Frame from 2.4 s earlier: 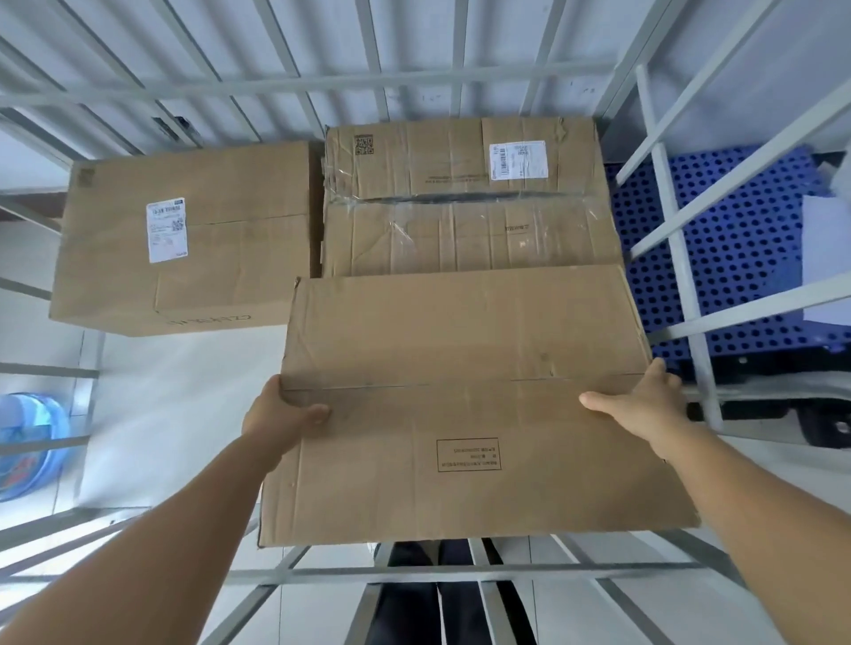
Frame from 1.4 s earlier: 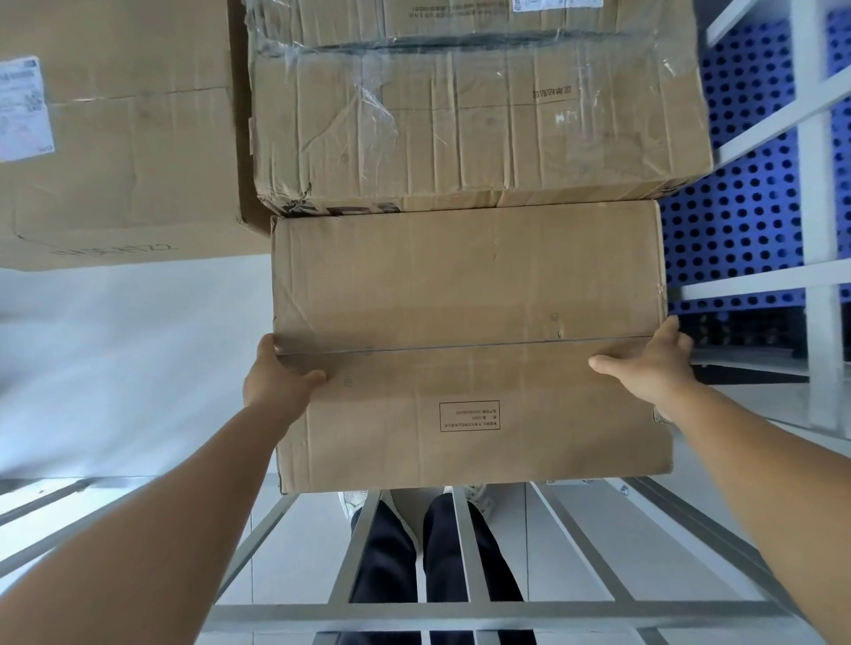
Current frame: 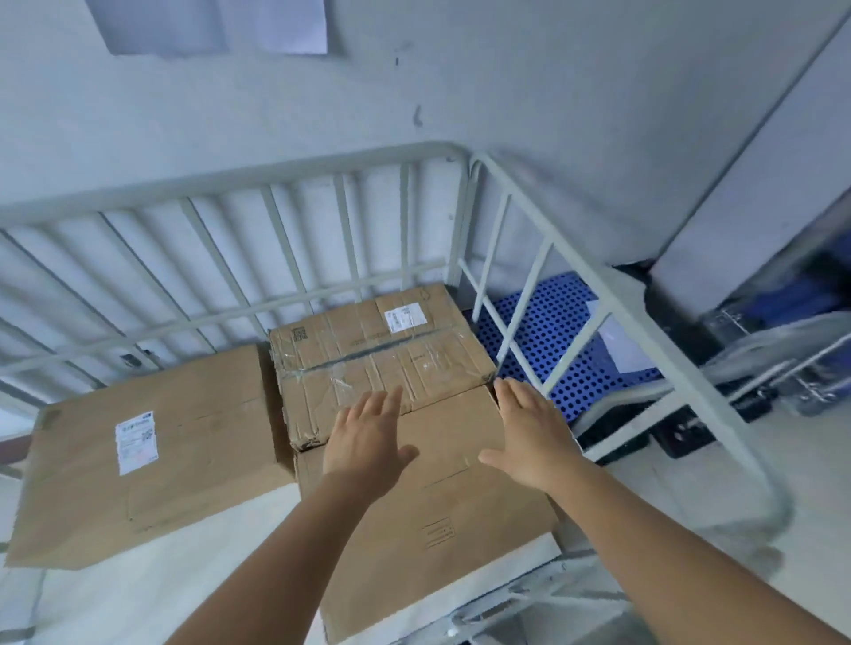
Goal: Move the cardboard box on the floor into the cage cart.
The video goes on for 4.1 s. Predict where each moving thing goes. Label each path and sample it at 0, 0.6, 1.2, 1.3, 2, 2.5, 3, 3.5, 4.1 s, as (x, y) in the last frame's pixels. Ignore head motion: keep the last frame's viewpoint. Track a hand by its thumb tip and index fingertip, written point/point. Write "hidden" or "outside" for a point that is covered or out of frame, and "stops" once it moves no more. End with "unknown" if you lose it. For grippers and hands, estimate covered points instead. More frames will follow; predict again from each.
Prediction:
left hand: (420, 438)/(397, 372) (684, 546)/(678, 428) unknown
right hand: (476, 443)/(499, 368) (762, 608)/outside unknown

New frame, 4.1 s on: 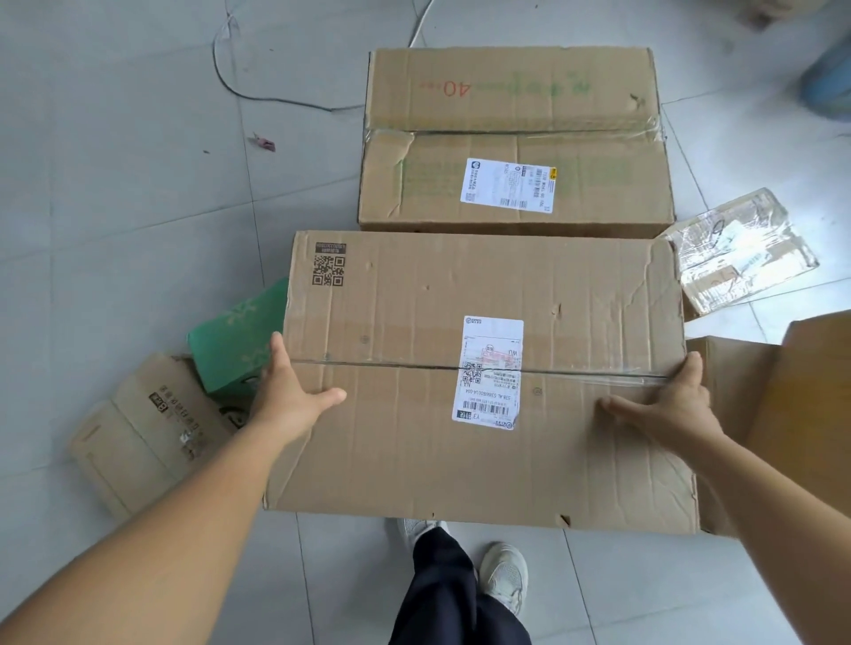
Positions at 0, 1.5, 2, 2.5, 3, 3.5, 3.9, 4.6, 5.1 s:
cardboard box with QR code and white label: (485, 375) hidden hidden hidden hidden hidden hidden hidden outside

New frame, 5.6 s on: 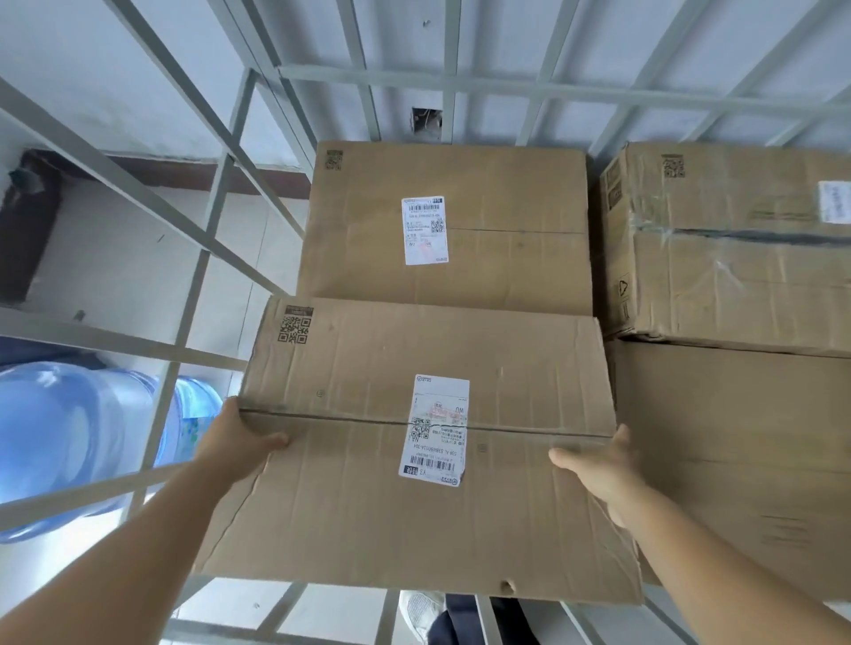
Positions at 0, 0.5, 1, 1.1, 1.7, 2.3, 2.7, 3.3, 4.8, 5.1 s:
cardboard box with QR code and white label: (428, 432) (432, 435) (435, 437) (420, 455) stops
left hand: (287, 440)/(252, 413) (313, 447)/(279, 424) (322, 442)/(283, 400) (327, 438)/(291, 384) (203, 521)/(113, 388) unknown
right hand: (551, 452)/(623, 425) (540, 457)/(604, 431) (526, 454)/(586, 421) (517, 451)/(570, 408) (454, 539)/(489, 371) unknown

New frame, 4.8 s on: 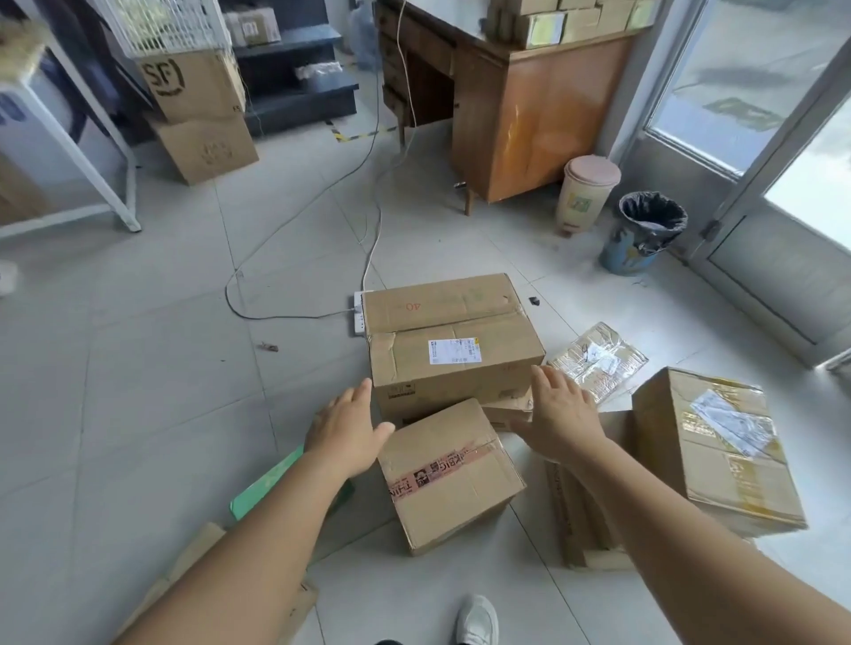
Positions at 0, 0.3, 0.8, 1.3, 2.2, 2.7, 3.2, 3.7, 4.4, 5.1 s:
cardboard box with green print and red 40: (449, 332) (449, 332) (449, 332) (451, 331) (468, 293) (504, 310) (597, 417) outside hidden hidden
left hand: (390, 416)/(364, 369) (376, 359)/(354, 324) (390, 341)/(369, 318) (402, 362)/(361, 342) (399, 322)/(358, 294) (400, 324)/(365, 276) (448, 396)/(420, 318) (564, 606)/(550, 458) unknown
right hand: (506, 412)/(529, 363) (487, 360)/(512, 323) (496, 342)/(518, 318) (500, 347)/(529, 321) (530, 317)/(566, 291) (573, 374)/(645, 355) (700, 562)/(834, 560) outside unknown

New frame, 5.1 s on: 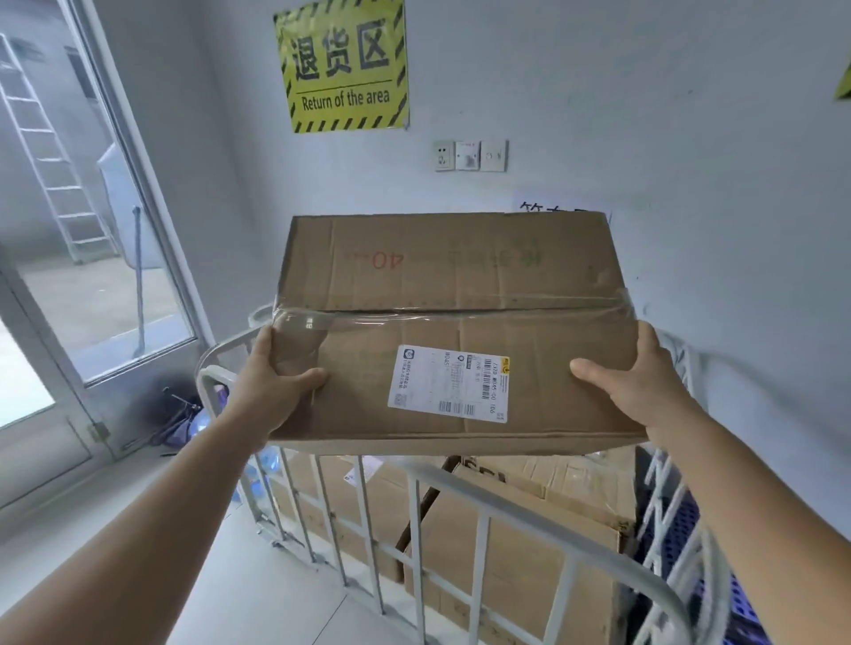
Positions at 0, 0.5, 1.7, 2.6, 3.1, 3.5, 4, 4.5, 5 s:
cardboard box with green print and red 40: (455, 326) (516, 330) (550, 384) (559, 394) (544, 394) (544, 394) (544, 394) hidden hidden
left hand: (325, 368)/(275, 323) (422, 338)/(392, 306) (491, 383)/(476, 365) (501, 394)/(486, 377) (487, 388)/(480, 369) (429, 383)/(423, 358) (331, 389)/(308, 363) (188, 517)/(127, 504) outside
right hand: (568, 359)/(623, 321) (599, 360)/(654, 342) (599, 414)/(639, 412) (606, 426)/(645, 423) (548, 400)/(571, 383) (464, 391)/(478, 363) (376, 387)/(381, 353) (239, 474)/(223, 428) outside

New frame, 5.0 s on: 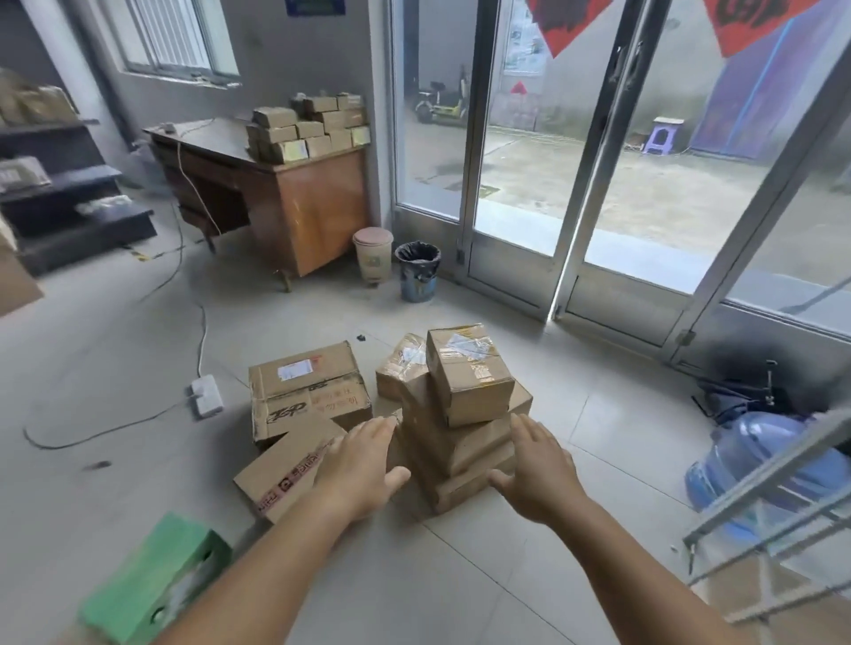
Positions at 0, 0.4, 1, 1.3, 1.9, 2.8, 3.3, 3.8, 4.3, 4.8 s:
cardboard box with TOP logo and red characters: (308, 392) (308, 392) (308, 392) (308, 392) (308, 392) (315, 389) (307, 369) (295, 307) (283, 262) (345, 245)
left hand: (410, 460)/(394, 405) (294, 421)/(277, 383) (266, 358)/(244, 342) (243, 355)/(222, 342) (241, 361)/(226, 353) (276, 413)/(247, 408) (269, 391)/(243, 384) (248, 333)/(217, 323) (221, 286)/(185, 269) (269, 263)/(241, 237)
right hand: (485, 460)/(512, 403) (371, 413)/(397, 366) (349, 348)/(359, 324) (328, 337)/(336, 317) (325, 349)/(338, 331) (346, 392)/(363, 374) (339, 370)/(352, 357) (330, 310)/(345, 296) (333, 270)/(353, 252) (409, 268)/(450, 245)

